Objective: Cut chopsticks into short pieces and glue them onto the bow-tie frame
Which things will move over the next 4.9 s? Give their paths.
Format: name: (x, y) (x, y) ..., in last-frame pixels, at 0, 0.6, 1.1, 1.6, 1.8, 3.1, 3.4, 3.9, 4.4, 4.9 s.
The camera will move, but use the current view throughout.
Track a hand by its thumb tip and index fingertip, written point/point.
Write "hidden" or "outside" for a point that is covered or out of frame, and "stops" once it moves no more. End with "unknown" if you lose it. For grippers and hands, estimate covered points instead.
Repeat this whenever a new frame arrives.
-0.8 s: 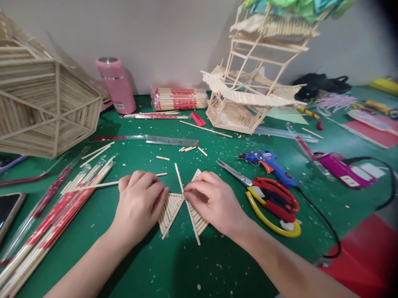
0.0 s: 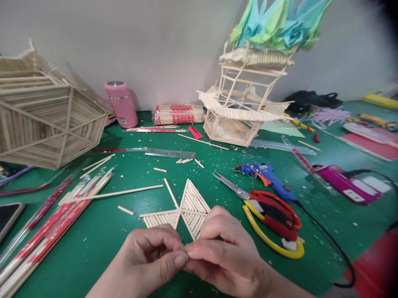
blue hot glue gun: (262, 172) (266, 173) (294, 153) (249, 206) (240, 213) (245, 217) (244, 226) (243, 227) (243, 224) (243, 222)
left hand: (185, 251)/(185, 265) (186, 255)/(197, 258) (183, 258)/(193, 261) (180, 255)/(187, 258) (178, 249)/(185, 251) (176, 250)/(182, 249) (176, 252)/(183, 248) (176, 254)/(184, 248) (175, 256)/(183, 248) (174, 258)/(184, 249)
right hand: (188, 264)/(187, 255) (270, 179)/(270, 171) (283, 170)/(288, 172) (242, 229)/(259, 244) (236, 236)/(251, 248) (237, 240)/(227, 223) (236, 241)/(224, 223) (233, 240)/(224, 224) (232, 236)/(228, 225) (233, 237)/(230, 229)

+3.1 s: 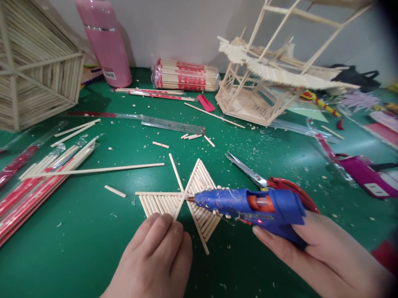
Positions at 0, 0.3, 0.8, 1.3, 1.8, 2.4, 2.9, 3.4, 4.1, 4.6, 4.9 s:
blue hot glue gun: (260, 206) (260, 217) (257, 218) (257, 214) (258, 213) (256, 206) (255, 205) stops
left hand: (180, 247)/(186, 241) (180, 249)/(188, 240) (181, 253)/(188, 239) (180, 255)/(188, 240) (179, 257)/(188, 241) (181, 262)/(188, 241) (181, 257)/(187, 239) (181, 256)/(188, 239) (180, 254)/(188, 238) (179, 254)/(187, 240) (181, 251)/(188, 238)
right hand: (257, 236)/(244, 215) (259, 239)/(245, 217) (254, 237)/(244, 218) (253, 232)/(248, 219) (255, 234)/(252, 224) (255, 232)/(251, 226) (257, 235)/(251, 229) stops

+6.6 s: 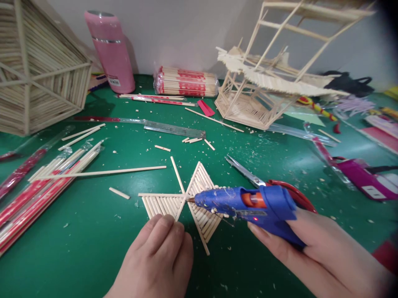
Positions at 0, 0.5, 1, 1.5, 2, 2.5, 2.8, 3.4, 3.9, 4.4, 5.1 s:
blue hot glue gun: (254, 203) (276, 161) (267, 165) stops
tiny chopstick piece: hidden hidden (193, 240) (193, 241) (190, 215) (187, 203) stops
left hand: (183, 255)/(189, 240) (185, 246)/(189, 242) (187, 241)/(197, 249) (186, 244)/(196, 254) (174, 229)/(189, 224) (175, 225)/(185, 225) (174, 225)/(184, 225) (175, 225)/(184, 223) (176, 226)/(183, 224) (176, 224)/(183, 223) (175, 230)/(187, 210)
right hand: (256, 231)/(253, 227) (276, 184)/(281, 184) (227, 246)/(217, 245) (202, 248)/(199, 253) (198, 220)/(195, 224) (191, 204)/(188, 209) (191, 203)/(188, 210) (198, 204)/(190, 210) (189, 201)/(188, 209) (190, 203)/(185, 206) (213, 231)/(207, 232)

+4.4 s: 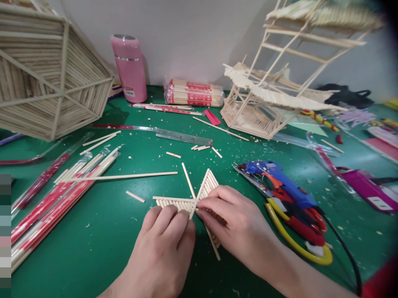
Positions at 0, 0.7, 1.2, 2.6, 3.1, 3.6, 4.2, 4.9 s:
short chopstick piece: (135, 196) (135, 196) (135, 196) hidden (225, 192) (207, 207) stops
left hand: (191, 228)/(196, 227) (189, 234)/(200, 215) (189, 238)/(197, 212) (182, 241)/(195, 232) (189, 229)/(196, 215) (188, 230)/(192, 218) stops
right hand: (203, 208)/(197, 211) (225, 236)/(220, 237) (223, 238)/(216, 233) unknown

